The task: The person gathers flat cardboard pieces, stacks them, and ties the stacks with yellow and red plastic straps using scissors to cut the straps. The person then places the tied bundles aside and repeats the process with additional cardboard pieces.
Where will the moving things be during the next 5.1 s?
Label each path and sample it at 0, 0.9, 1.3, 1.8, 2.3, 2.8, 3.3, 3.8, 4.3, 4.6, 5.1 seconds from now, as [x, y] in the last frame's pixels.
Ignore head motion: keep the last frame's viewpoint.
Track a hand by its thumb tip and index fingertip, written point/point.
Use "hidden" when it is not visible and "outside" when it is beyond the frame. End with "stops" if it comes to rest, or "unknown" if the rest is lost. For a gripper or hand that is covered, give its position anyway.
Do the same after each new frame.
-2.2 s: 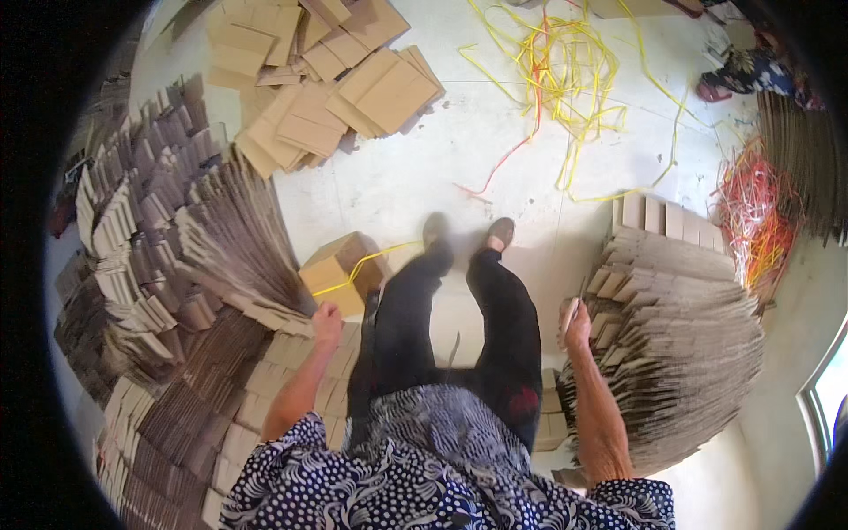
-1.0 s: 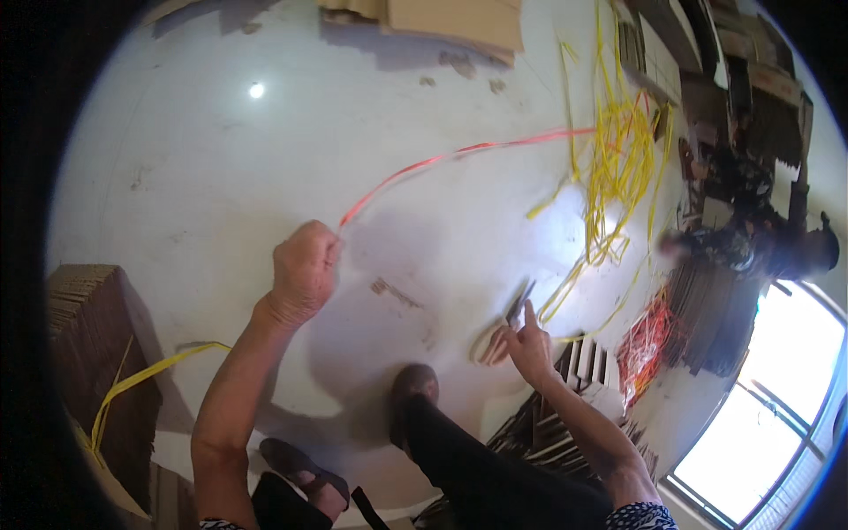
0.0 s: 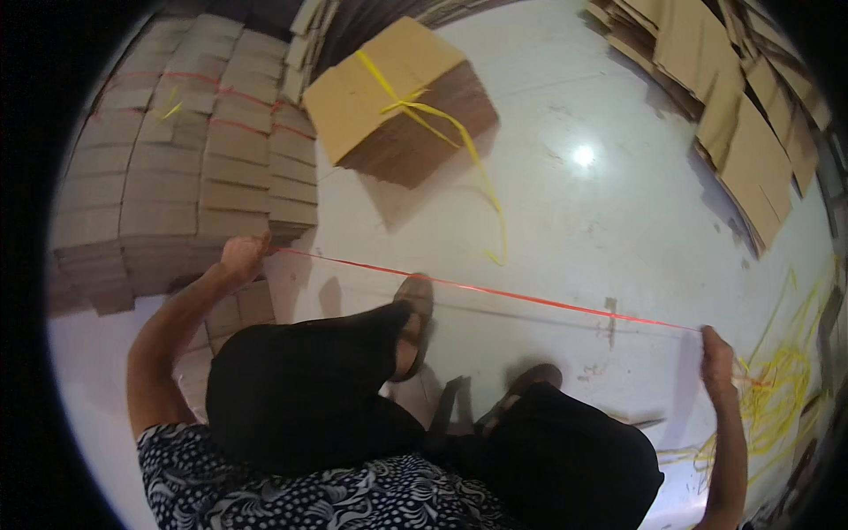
cardboard bundle tied with yellow strap: [400, 102] [400, 102] [400, 102] [400, 102] [400, 102] [381, 86] [381, 91] [380, 89] [383, 85] [384, 96] [384, 96]
red plastic strap: [497, 293] [516, 233] [564, 244] [574, 281] stops
scissors with tan handles: [643, 425] [643, 425] [643, 425] [643, 425] [643, 425] [621, 403] [607, 319] [402, 163] [379, 157] [538, 268] [573, 404]
short yellow strap offcut: [488, 185] [488, 185] [488, 185] [488, 185] [405, 175] [383, 207] [377, 222] [384, 151] [388, 169] [264, 217] [296, 226]
left hand: [256, 255]/[263, 237] [314, 246]/[318, 244] [373, 228]/[380, 228] [422, 150]/[428, 133] [383, 98]/[396, 101] [377, 133]/[391, 136] [355, 146]/[361, 152] [351, 155]/[356, 162] [361, 169]/[365, 176] [301, 185]/[302, 182] [430, 279]/[448, 267]
right hand: [706, 342]/[703, 338] [801, 238]/[803, 242] [801, 232]/[799, 212] [652, 301]/[643, 269] [573, 432]/[598, 429] [590, 416]/[627, 408] [562, 337]/[603, 296] [387, 184]/[412, 175] [381, 179]/[380, 165] [536, 280]/[540, 253] [550, 421]/[572, 418]

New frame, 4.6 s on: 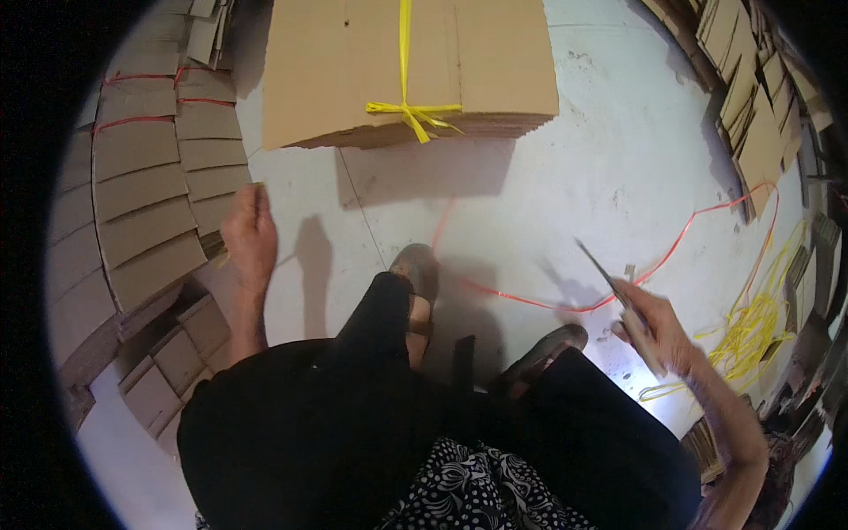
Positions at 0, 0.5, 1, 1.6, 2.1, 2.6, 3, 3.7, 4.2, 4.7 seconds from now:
cardboard bundle tied with yellow strap: [411, 64] [411, 64] [411, 64] [411, 64] [411, 64] [411, 64] [392, 63] [468, 132] [517, 169] [521, 168]
red plastic strap: [636, 282] [636, 282] [609, 291] [575, 284] [552, 197] [506, 153] stops
scissors with tan handles: [628, 311] [590, 376] [586, 382] [599, 379] stops
short yellow strap offcut: [223, 260] [251, 288] stops
left hand: [264, 197]/[263, 192] [456, 291]/[478, 275] [434, 239]/[436, 236] [288, 184]/[293, 188] [264, 168]/[267, 163] [218, 140]/[234, 128] [249, 63]/[267, 62] [369, 72]/[400, 81] [421, 110]/[449, 122] [524, 183]/[553, 101]
right hand: [620, 318]/[614, 283] [567, 393]/[585, 386] [569, 391]/[595, 379] [575, 292]/[573, 272] [692, 274]/[687, 263] [638, 93]/[632, 91] [537, 22]/[526, 38] [651, 129]/[626, 131] [623, 167]/[597, 169] [678, 341]/[681, 332]

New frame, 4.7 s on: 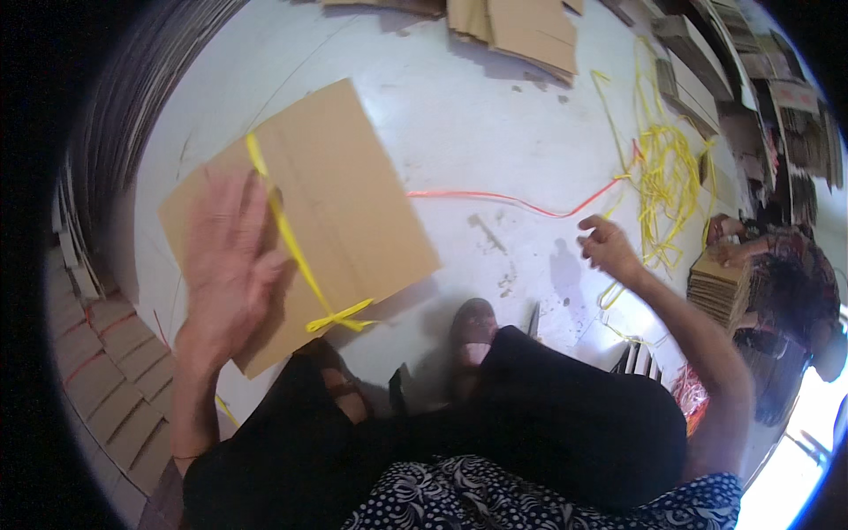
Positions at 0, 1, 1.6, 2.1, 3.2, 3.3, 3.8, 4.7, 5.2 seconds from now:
red plastic strap: [477, 196] [458, 138] [261, 257] [303, 248] [269, 248] [267, 247] [273, 259] [255, 293] [241, 252]
left hand: [272, 251]/[253, 181] [277, 247]/[266, 193] [255, 263]/[279, 256] [282, 271]/[280, 274] [209, 263]/[214, 266] [203, 265]/[208, 273] [188, 298]/[188, 307] [167, 439]/[167, 443] [227, 351]/[236, 345]
right hand: [580, 240]/[579, 230] [549, 30]/outside [260, 235]/[269, 231] [261, 234]/[280, 236] [251, 251]/[274, 242] [246, 255]/[271, 246] [241, 269]/[280, 264] [241, 289]/[273, 272] [244, 276]/[252, 267]

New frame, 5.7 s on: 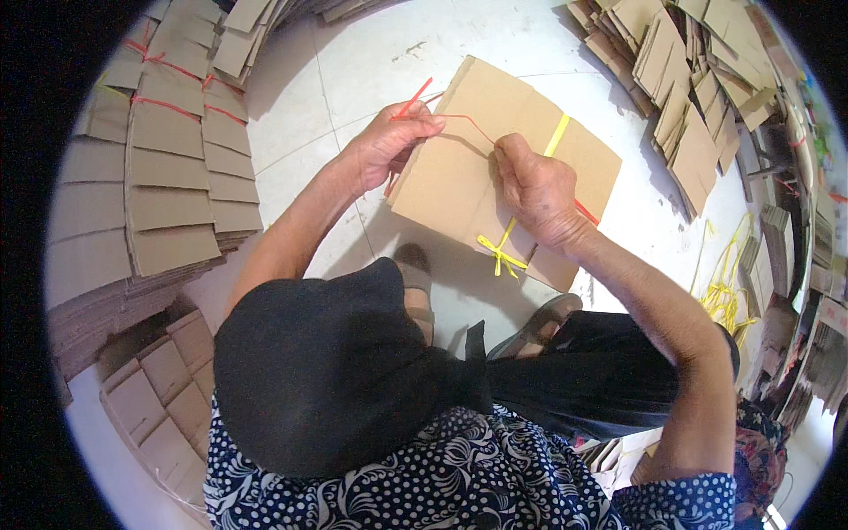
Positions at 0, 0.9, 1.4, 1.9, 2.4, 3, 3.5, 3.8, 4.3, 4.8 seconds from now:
red plastic strap: [466, 119] [388, 123] [377, 129] [373, 132] [511, 174] [533, 182] [445, 115] [450, 118] [446, 122] [459, 108]
left hand: [440, 127]/[432, 131] [363, 32]/[373, 38] [284, 51]/[277, 62] [264, 55]/[268, 61] [399, 21]/[393, 35] [505, 40]/[506, 52] [387, 132]/[391, 109] [404, 137]/[404, 126] [415, 128]/[416, 115] [424, 139]/[421, 121]
right hand: [502, 163]/[503, 155] [413, 152]/[413, 149] [422, 151]/[416, 142] [422, 158]/[421, 143] [416, 151]/[412, 144] [432, 111]/[430, 112] [414, 130]/[416, 135] [417, 135]/[416, 138] [435, 129]/[436, 134] [426, 121]/[431, 129]

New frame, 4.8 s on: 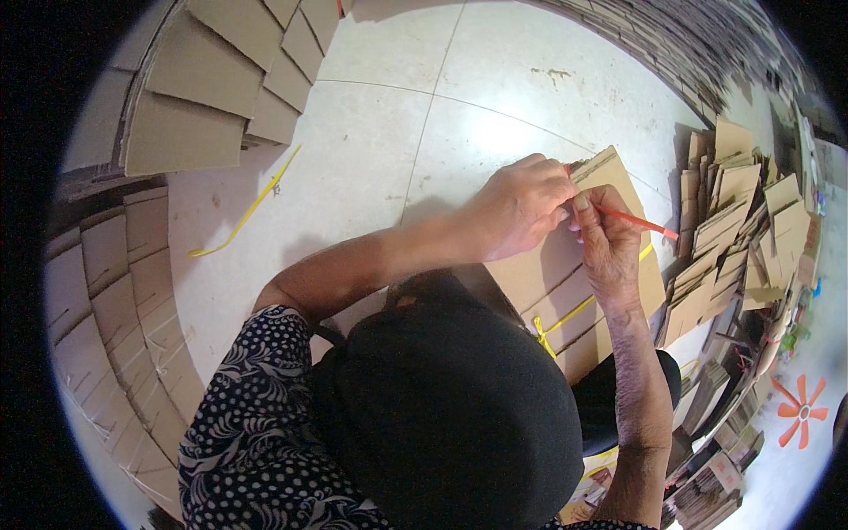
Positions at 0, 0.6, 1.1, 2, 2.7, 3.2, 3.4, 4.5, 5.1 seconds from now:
red plastic strap: [612, 215] [564, 207] [570, 210] [579, 196] [552, 223] [519, 200] [519, 209] [533, 220] [512, 200]
left hand: [559, 209]/[573, 195] [539, 208]/[528, 195] [531, 185]/[536, 179] [547, 149]/[545, 166] [530, 170]/[502, 181] [458, 172]/[468, 180] [474, 205]/[485, 203] [525, 198]/[530, 207] [509, 198]/[513, 206]
right hand: [576, 198]/[571, 205] [580, 198]/[575, 210] [582, 199]/[577, 214] [663, 173]/[646, 178] [646, 301]/[639, 304] [557, 260]/[568, 258] [555, 265]/[567, 263] [476, 92]/[483, 109] [539, 223]/[534, 216]

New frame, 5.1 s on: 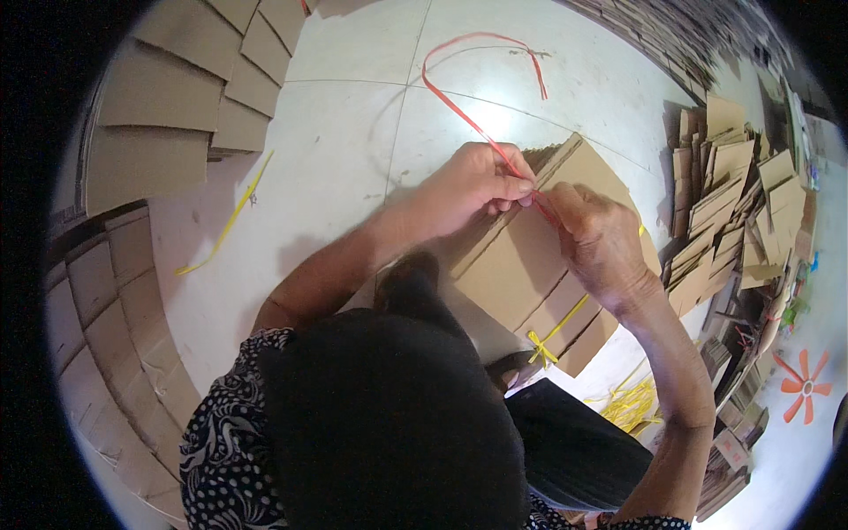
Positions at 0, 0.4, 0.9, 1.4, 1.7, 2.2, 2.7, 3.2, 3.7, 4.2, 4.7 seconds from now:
cardboard bundle tied with yellow strap: [550, 254] [550, 254] [550, 254] [550, 254] [550, 254] [550, 254] [550, 254] [530, 237] [604, 249] [639, 310] [648, 306]
red plastic strap: [530, 188] [528, 194] [529, 203] [524, 206] [525, 205] [532, 206] [517, 200] [499, 196] [607, 211] [651, 287] [624, 276]
scissors with tan handles: hidden hidden hidden hidden hidden hidden hidden hidden [511, 420] [481, 418] [496, 424]
left hand: [527, 186]/[531, 194] [527, 192]/[530, 193] [519, 199]/[521, 193] [521, 192]/[521, 182] [521, 198]/[518, 190] [522, 198]/[513, 201] [500, 186]/[491, 191] [474, 181]/[482, 177] [530, 228]/[533, 220] [567, 253]/[540, 246] [595, 234]/[585, 227]
right hand: [561, 212]/[556, 205] [538, 217]/[529, 217] [538, 210]/[534, 195] [539, 202]/[534, 188] [546, 196]/[541, 189] [554, 212]/[571, 211] [550, 206]/[557, 204] [631, 359]/[634, 355] [500, 420]/[509, 416] [472, 427]/[491, 427] [463, 421]/[479, 423]

